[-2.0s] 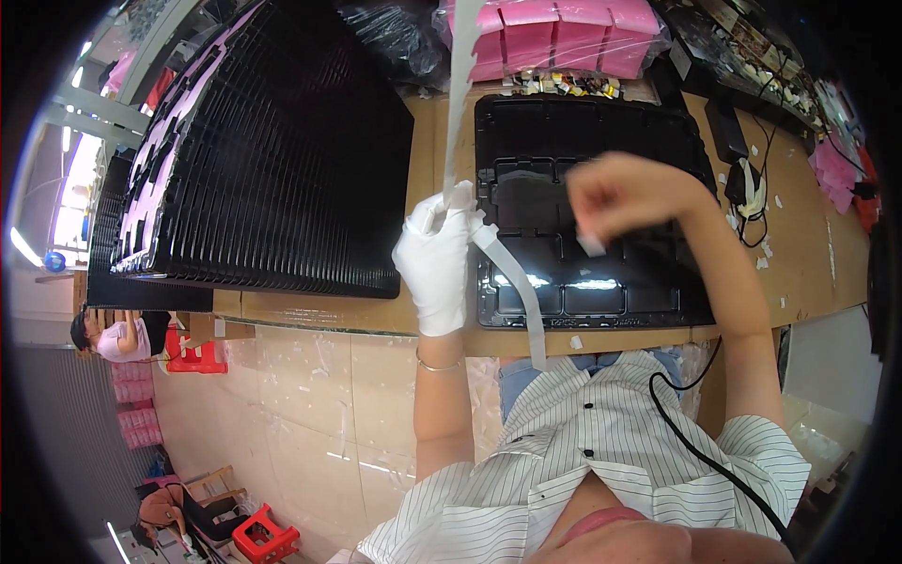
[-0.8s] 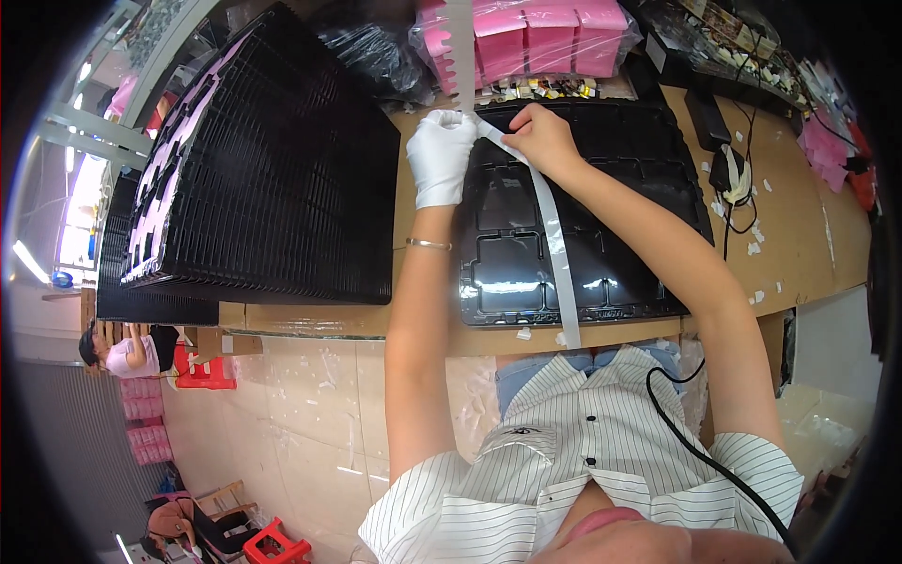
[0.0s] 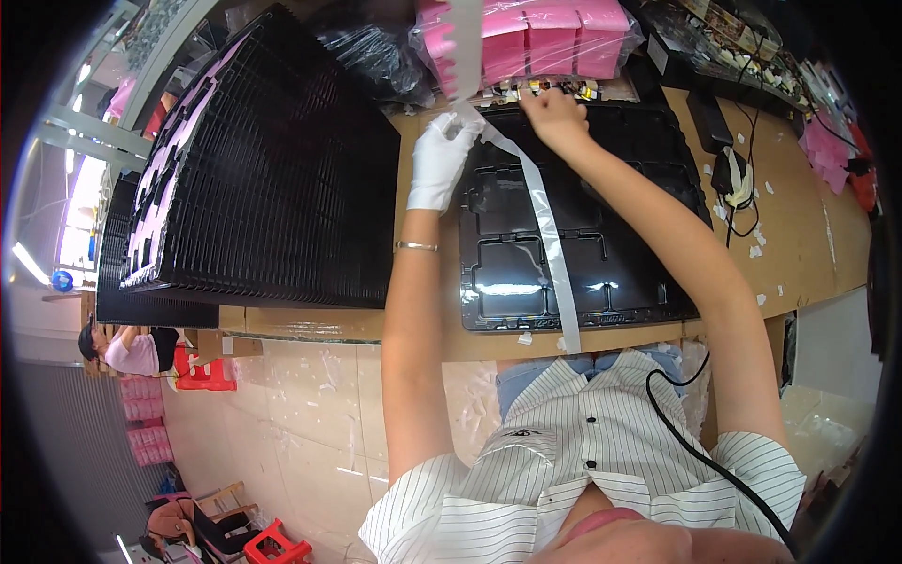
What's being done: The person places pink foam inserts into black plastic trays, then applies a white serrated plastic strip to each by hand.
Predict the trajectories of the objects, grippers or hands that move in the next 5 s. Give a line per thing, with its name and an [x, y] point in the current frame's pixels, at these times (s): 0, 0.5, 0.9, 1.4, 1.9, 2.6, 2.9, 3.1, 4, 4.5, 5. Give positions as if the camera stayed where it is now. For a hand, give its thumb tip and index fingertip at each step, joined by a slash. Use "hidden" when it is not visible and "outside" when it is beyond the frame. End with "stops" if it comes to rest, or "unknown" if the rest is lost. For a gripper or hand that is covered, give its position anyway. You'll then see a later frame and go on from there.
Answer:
white serrated strip: [467, 111] [463, 182] [488, 234] [547, 188] [531, 177] [481, 184] [487, 180] [483, 182] [542, 200] [559, 215] [535, 222]
small white adhesive tab: hidden hidden hidden hidden [589, 230] [648, 133] [648, 134] [645, 134] [655, 266] hidden hidden
small white adhesive tab: hidden hidden hidden hidden hidden hidden hidden hidden hidden [622, 275] [678, 266]
left hand: [479, 126]/[473, 128] [539, 202]/[531, 155] [557, 237]/[559, 208] [501, 187]/[524, 180] [571, 221]/[565, 215] [533, 218]/[527, 214] [534, 216]/[529, 213] [531, 216]/[526, 212] [591, 254]/[582, 248] [614, 245]/[602, 240] [591, 250]/[579, 245]
right hand: [516, 98]/[536, 103] [570, 200]/[552, 190] [583, 257]/[566, 243] [599, 247]/[594, 226] [603, 249]/[604, 237] [652, 128]/[658, 126] [649, 127]/[656, 128] [649, 128]/[652, 129] [654, 238]/[634, 247] [635, 298]/[640, 287] [683, 263]/[690, 259]

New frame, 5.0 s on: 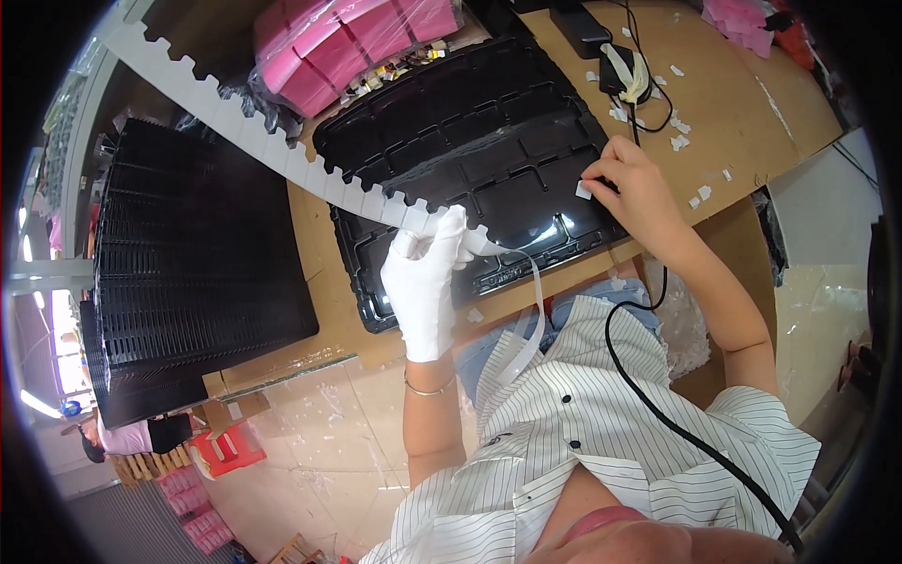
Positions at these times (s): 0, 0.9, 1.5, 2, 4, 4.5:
white serrated strip: [388, 211] [375, 229] [375, 231] [380, 243] [313, 291] [312, 319]
small white adhesive tab: [584, 190] [585, 197] [581, 212] [502, 229] hidden hidden
left hand: [456, 215]/[449, 214] [435, 227]/[429, 224] [434, 228]/[430, 228] [435, 239]/[431, 236] [353, 285]/[350, 285] [339, 309]/[336, 309]
right hand: [589, 185]/[595, 177] [588, 195]/[596, 187] [591, 211]/[601, 206] [469, 232]/[464, 234] [706, 213]/[696, 206] [403, 258]/[408, 245]

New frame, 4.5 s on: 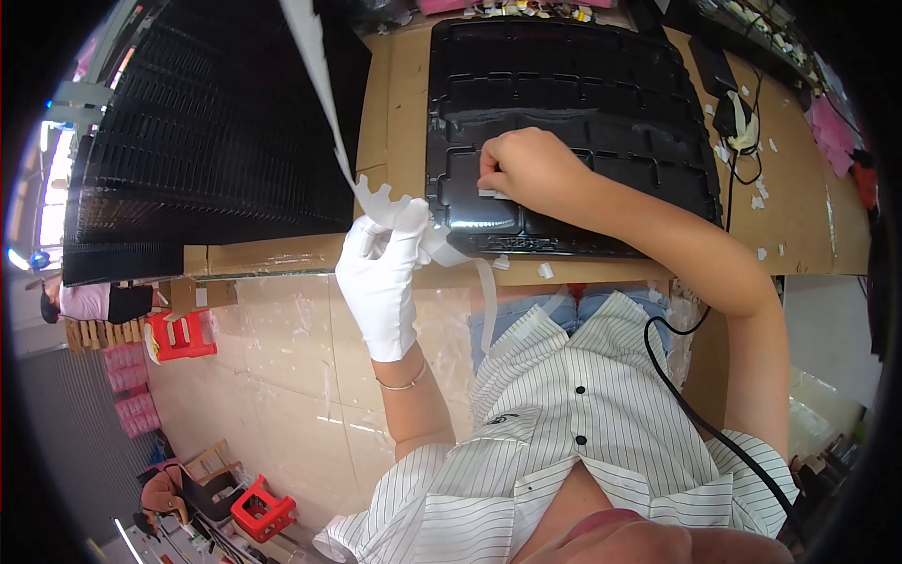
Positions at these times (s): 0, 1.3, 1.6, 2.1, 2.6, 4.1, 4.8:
white serrated strip: [375, 204] [392, 209] [390, 212] [470, 184] [473, 185] [477, 192] [390, 192]
small white adhesive tab: [488, 192] [506, 198] [509, 195] [509, 194] [510, 195] [533, 166] hidden
left hand: [418, 204]/[407, 204] [425, 207]/[413, 203] [422, 210]/[411, 205] [467, 212]/[457, 208] [469, 217]/[460, 210] [475, 225]/[484, 212] [418, 229]/[426, 221]
right hand: [487, 184]/[496, 173] [515, 191]/[522, 178] [519, 190]/[523, 185] [517, 187]/[529, 182] [518, 212]/[522, 185] [548, 177]/[553, 170] [539, 192]/[508, 177]

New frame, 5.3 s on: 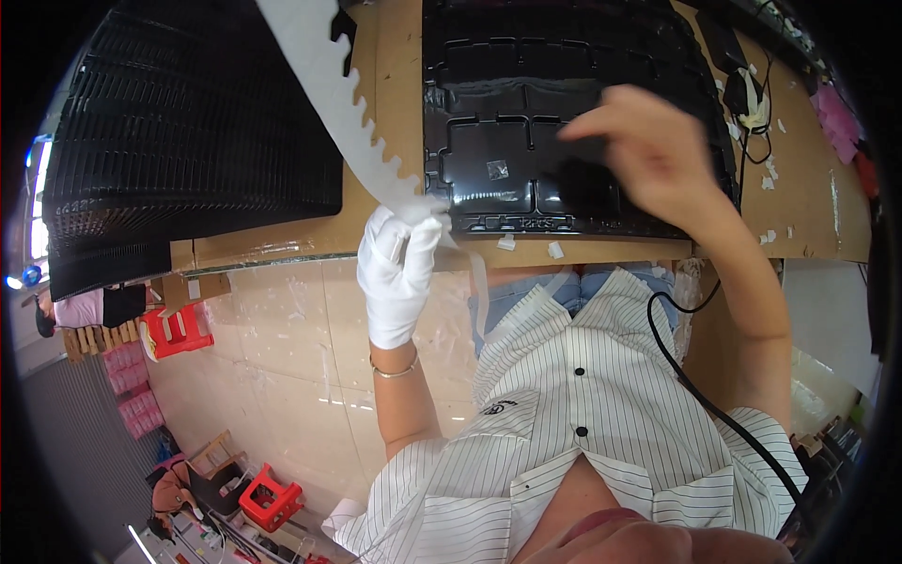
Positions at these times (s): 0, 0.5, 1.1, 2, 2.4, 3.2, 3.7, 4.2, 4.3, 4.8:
white serrated strip: [395, 190] [533, 255] [656, 62] stops
pink foam insert sheet: hidden hidden hidden outside outside outside outside outside outside [611, 73]
left hand: [426, 225]/[430, 220] [521, 322]/[512, 308] [436, 51]/[438, 46] outside outside outside outside outside outside [463, 143]/[437, 106]
right hand: [632, 139]/[598, 123] [716, 311]/[716, 307] [847, 178]/[851, 168] outside outside outside outside outside [685, 7]/[668, 1] [710, 169]/[721, 128]

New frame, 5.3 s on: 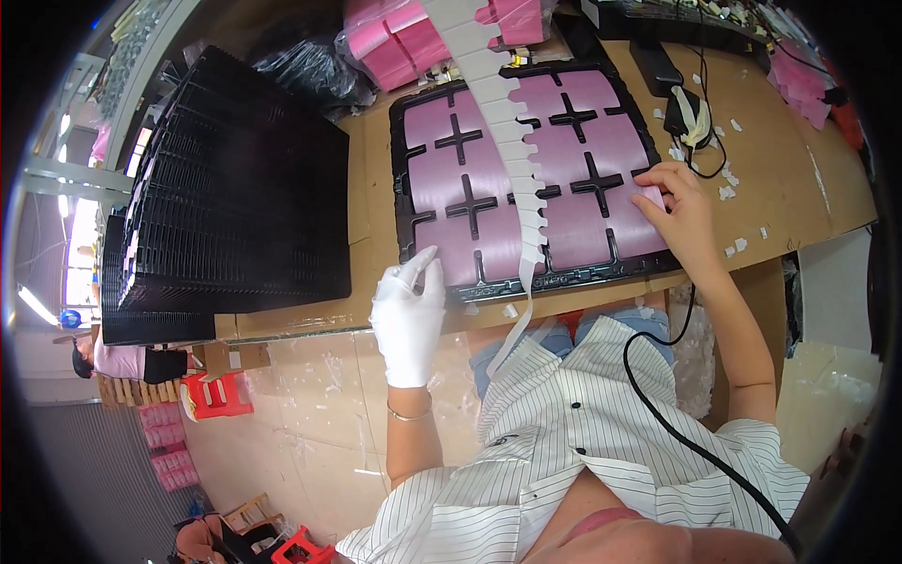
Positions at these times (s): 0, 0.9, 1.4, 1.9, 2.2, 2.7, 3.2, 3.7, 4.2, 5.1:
white serrated strip: [520, 172] [520, 172] [520, 172] [520, 172] [520, 172] [520, 172] [520, 172] [520, 172] [483, 179] [369, 193]
black plastic tray: [528, 180] [528, 180] [528, 180] [528, 180] [525, 177] [159, 165] [135, 174] stops
pink foam insert sheet: [528, 176] [539, 181] [532, 180] [535, 184] [525, 172] [166, 155] [141, 191] stops
small white adhesive tab: hidden hidden hidden hidden hidden hidden hidden hidden [514, 222] [428, 123]
left hand: [434, 266]/[429, 253] [440, 133]/[443, 133] [448, 213]/[444, 193] [431, 245]/[388, 202] [414, 236]/[384, 205] [88, 287]/[85, 280] [167, 207]/[145, 162] [195, 190]/[167, 165] [505, 201]/[502, 206] [375, 181]/[381, 189]
right hand: [636, 198]/[640, 180] [598, 101]/[594, 96] [628, 190]/[614, 163] [651, 211]/[647, 148] [694, 183]/[689, 142] [746, 199]/[740, 165] [716, 194]/[705, 170] [675, 204]/[664, 186] [524, 238]/[525, 229] [441, 124]/[440, 117]

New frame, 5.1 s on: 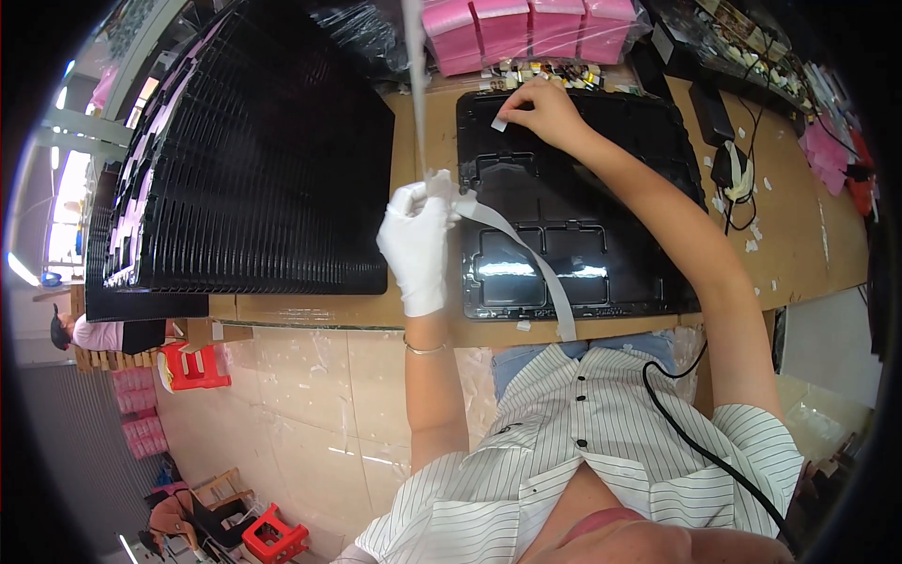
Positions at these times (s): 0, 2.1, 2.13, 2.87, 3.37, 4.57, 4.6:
white serrated strip: [434, 190] [477, 112] [475, 113] [460, 212] [511, 171] [484, 188] [485, 188]
small white adhesive tab: [499, 124] [589, 287] stops
small white adhesive tab: hidden hidden hidden hidden [610, 231] [641, 134] [640, 134]
left hand: [441, 178]/[441, 187] [478, 122]/[460, 126] [479, 122]/[461, 125] [484, 178]/[484, 172] [583, 195]/[566, 166] [555, 199]/[547, 195] [555, 200]/[546, 195]
right hand: [503, 125]/[503, 117] [497, 141]/[515, 132] [498, 141]/[516, 129] [547, 135]/[524, 155] [616, 235]/[611, 206] [647, 123]/[652, 121] [645, 123]/[652, 123]

